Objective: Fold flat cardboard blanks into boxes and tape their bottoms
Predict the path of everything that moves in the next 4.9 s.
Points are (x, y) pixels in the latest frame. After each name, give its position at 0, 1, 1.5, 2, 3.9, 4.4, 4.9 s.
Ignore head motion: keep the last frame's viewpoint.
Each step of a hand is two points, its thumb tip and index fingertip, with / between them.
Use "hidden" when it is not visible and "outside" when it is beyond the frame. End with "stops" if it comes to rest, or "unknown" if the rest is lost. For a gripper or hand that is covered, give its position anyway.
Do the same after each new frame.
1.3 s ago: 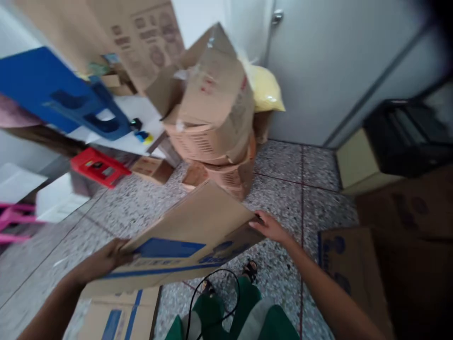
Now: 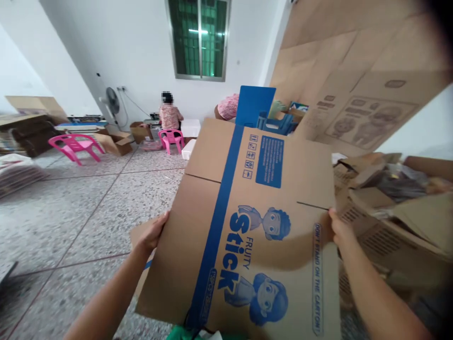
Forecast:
brown cardboard carton with blue print: (248, 231) (221, 222) (213, 186) (228, 200) (235, 220) (232, 240) (215, 232)

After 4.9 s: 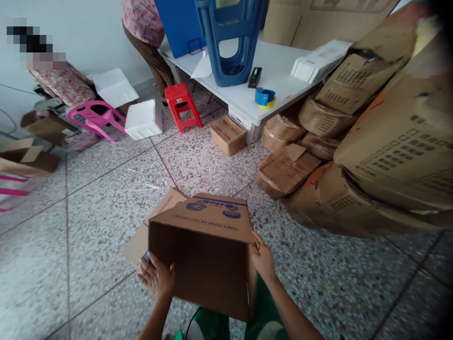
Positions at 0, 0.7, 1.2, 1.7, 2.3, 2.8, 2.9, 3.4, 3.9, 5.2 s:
brown cardboard carton with blue print: (202, 253) (219, 226) (246, 219) (249, 223) (207, 189) (204, 176) (211, 181) (215, 167) (207, 168) (213, 176)
left hand: (173, 260)/(150, 251) (206, 264)/(211, 235) (147, 172)/(139, 180) (140, 192)/(143, 198) (231, 216)/(231, 209) (189, 182)/(178, 177) (173, 185)/(162, 182) (184, 180)/(179, 179) (195, 176)/(188, 172) (196, 185)/(194, 175)
right hand: (254, 244)/(253, 230) (266, 234)/(258, 214) unknown

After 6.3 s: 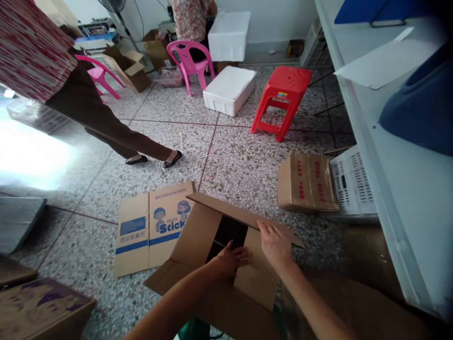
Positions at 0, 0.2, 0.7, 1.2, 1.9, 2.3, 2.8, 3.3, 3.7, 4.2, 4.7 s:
brown cardboard carton with blue print: (223, 264) (222, 262) (227, 258) (227, 256) (226, 235) (232, 237) (242, 242) (242, 239) stops
left hand: (241, 279)/(251, 263) (244, 263)/(252, 246) (219, 248)/(221, 237) (191, 273)/(194, 273) (199, 263)/(191, 257) (214, 237)/(218, 218) (225, 235)/(225, 218) (225, 234)/(225, 219) (226, 233)/(230, 221) (227, 230)/(232, 220) (235, 239)/(235, 223)
right hand: (266, 230)/(259, 221) (268, 225)/(262, 217) (258, 252)/(249, 236) (251, 240)/(248, 231) (246, 249)/(248, 231) (251, 240)/(252, 236) (240, 214)/(250, 199) (238, 214)/(249, 201) (240, 226)/(248, 204) (261, 243)/(263, 209) (271, 255)/(266, 216)

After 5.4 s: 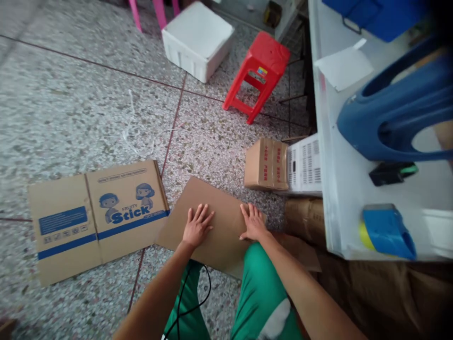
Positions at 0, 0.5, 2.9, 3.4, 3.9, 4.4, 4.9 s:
blue tape dispenser with yellow tape roll: (386, 232) (386, 232) (289, 216) (295, 191) (283, 243) (276, 279) (264, 256)
left hand: (212, 225)/(214, 212) (210, 226)/(213, 213) (311, 238)/(267, 188) (359, 289)/(277, 184) unknown
right hand: (243, 238)/(243, 204) (246, 223)/(248, 202) unknown

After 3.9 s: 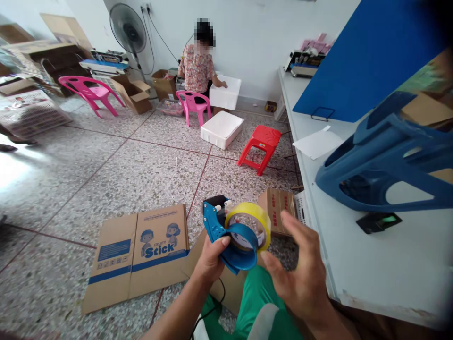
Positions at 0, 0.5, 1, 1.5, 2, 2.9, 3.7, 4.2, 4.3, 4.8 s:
blue tape dispenser with yellow tape roll: (237, 234) (232, 240) (232, 241) (228, 239) (215, 242) (218, 327) (239, 310) (232, 293) (230, 284) (227, 279)
left hand: (229, 237)/(229, 222) (219, 238)/(221, 230) (220, 240)/(224, 233) (220, 248)/(213, 232) (211, 243)/(196, 236) (168, 289)/(207, 279) (205, 269)/(212, 309) (205, 257)/(225, 277) (205, 262)/(220, 268) (211, 276)/(217, 272)
right hand: (259, 259)/(274, 223) (251, 249)/(265, 217) (252, 256)/(266, 224) (244, 261)/(266, 228) (215, 271)/(231, 240) (253, 298)/(234, 261) (260, 300)/(242, 266) (245, 290)/(237, 260) (243, 288)/(238, 257) (239, 278)/(235, 256)

